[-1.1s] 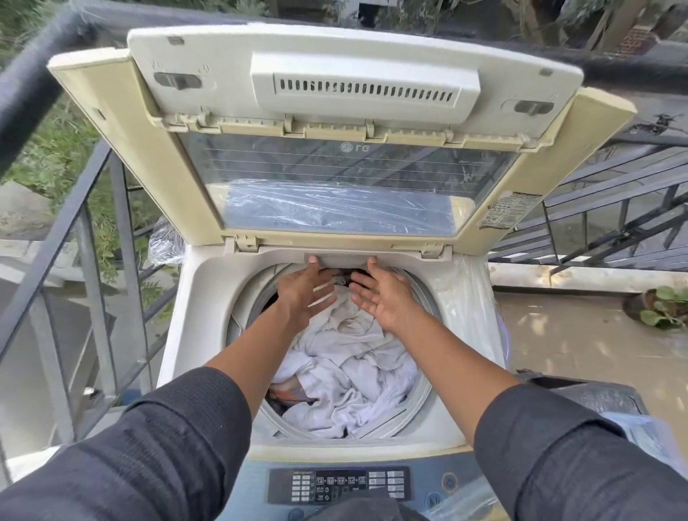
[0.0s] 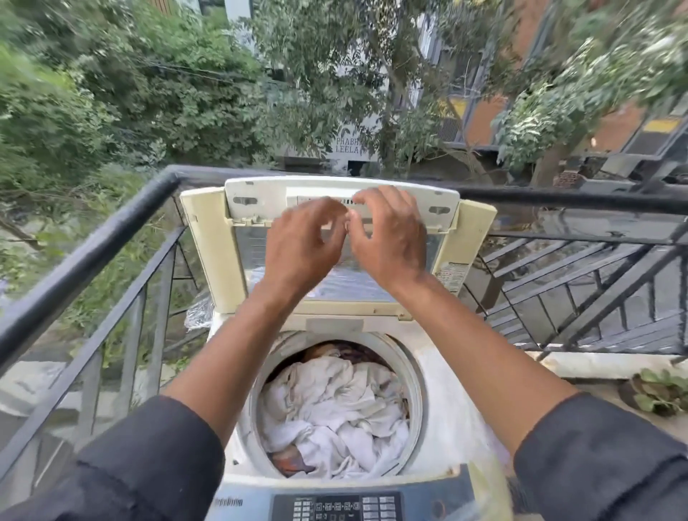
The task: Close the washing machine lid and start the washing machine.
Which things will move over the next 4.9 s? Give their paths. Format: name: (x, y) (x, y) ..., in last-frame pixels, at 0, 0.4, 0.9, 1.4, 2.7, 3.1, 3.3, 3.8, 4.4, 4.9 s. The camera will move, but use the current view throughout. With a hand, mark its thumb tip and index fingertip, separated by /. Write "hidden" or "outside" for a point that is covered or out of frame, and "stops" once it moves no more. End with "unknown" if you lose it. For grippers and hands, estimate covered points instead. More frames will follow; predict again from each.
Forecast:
washing machine lid: (342, 258) (344, 246) (339, 275) (333, 324) (335, 379) (331, 385) stops
left hand: (342, 215)/(345, 211) (346, 189)/(335, 176) (344, 232)/(323, 233) (341, 380)/(331, 356) (317, 491)/(322, 458) (320, 498)/(324, 458) (319, 488)/(327, 469) (344, 460)/(376, 485) (353, 447)/(392, 483) (349, 438)/(391, 477)
right hand: (356, 211)/(359, 199) (358, 187)/(367, 181) (367, 229)/(375, 227) (380, 373)/(364, 351) (364, 503)/(352, 457) (359, 502)/(352, 455) (366, 506)/(360, 459) outside/(395, 482) outside/(445, 509) outside/(441, 508)

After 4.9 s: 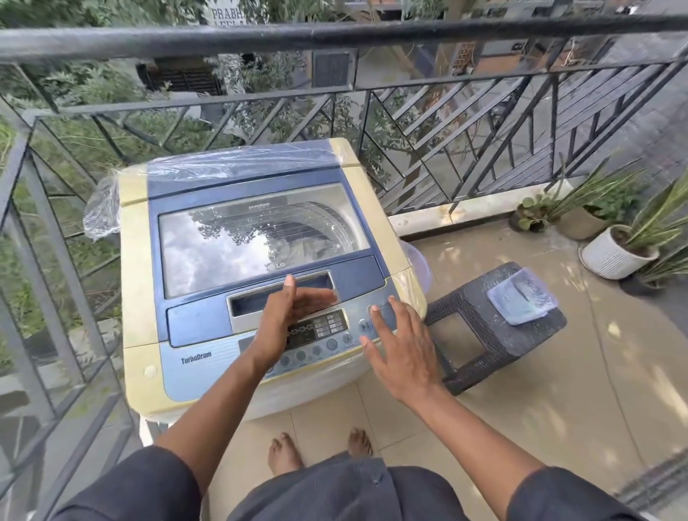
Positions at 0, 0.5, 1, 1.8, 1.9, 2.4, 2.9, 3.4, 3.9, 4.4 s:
left hand: (288, 273)/(331, 295) (289, 276)/(331, 297) (290, 274)/(331, 298) (270, 287)/(312, 307) (268, 287)/(310, 307) (267, 289)/(309, 307) (269, 288)/(310, 308) (273, 288)/(312, 308) (269, 287)/(311, 306) (264, 288)/(308, 306)
right hand: (365, 334)/(376, 309) (368, 334)/(376, 310) (371, 334)/(376, 309) (301, 399)/(292, 360) (294, 402)/(285, 354) (297, 412)/(291, 354) (305, 413)/(294, 356) (335, 395)/(334, 340) (366, 378)/(374, 320) (368, 388)/(374, 324)

